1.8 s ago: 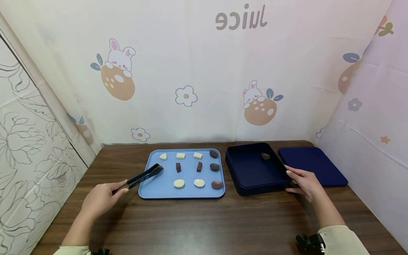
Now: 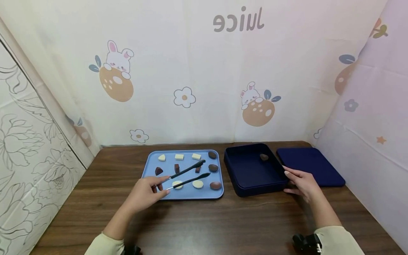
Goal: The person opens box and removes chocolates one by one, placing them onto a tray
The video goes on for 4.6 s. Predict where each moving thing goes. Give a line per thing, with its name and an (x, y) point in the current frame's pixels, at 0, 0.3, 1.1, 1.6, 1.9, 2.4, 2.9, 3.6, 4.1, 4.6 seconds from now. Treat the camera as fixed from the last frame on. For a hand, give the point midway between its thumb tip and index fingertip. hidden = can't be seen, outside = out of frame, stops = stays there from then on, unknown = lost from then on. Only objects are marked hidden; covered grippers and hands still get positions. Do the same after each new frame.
black tongs: (184, 178) (198, 179) (222, 172) (234, 166) (239, 165) (246, 159) (249, 155) (250, 157) stops
left hand: (176, 186) (190, 187) (214, 179) (227, 171) (234, 170) (243, 163) (247, 159) stops

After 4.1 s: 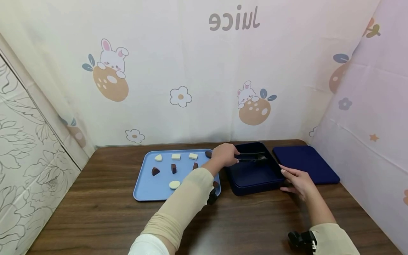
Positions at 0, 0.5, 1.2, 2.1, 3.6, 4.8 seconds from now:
black tongs: (247, 157) (247, 158) (241, 158) (223, 160) (183, 168) (141, 181)
dark shell-shaped chocolate: (261, 157) (262, 156) (259, 154) (243, 154) (202, 160) (164, 172)
left hand: (247, 159) (245, 160) (237, 161) (218, 165) (174, 176) (130, 188)

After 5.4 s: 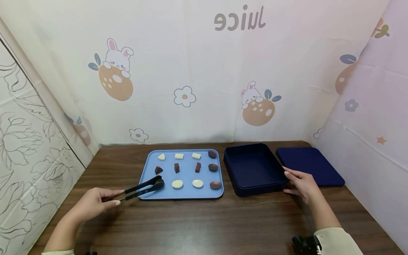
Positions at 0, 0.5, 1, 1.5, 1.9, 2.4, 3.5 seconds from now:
black tongs: (138, 191) (136, 192) (135, 191) (130, 186) (122, 177) (115, 175) (113, 177)
left hand: (128, 199) (125, 201) (124, 201) (120, 197) (113, 192) (107, 190) (109, 192)

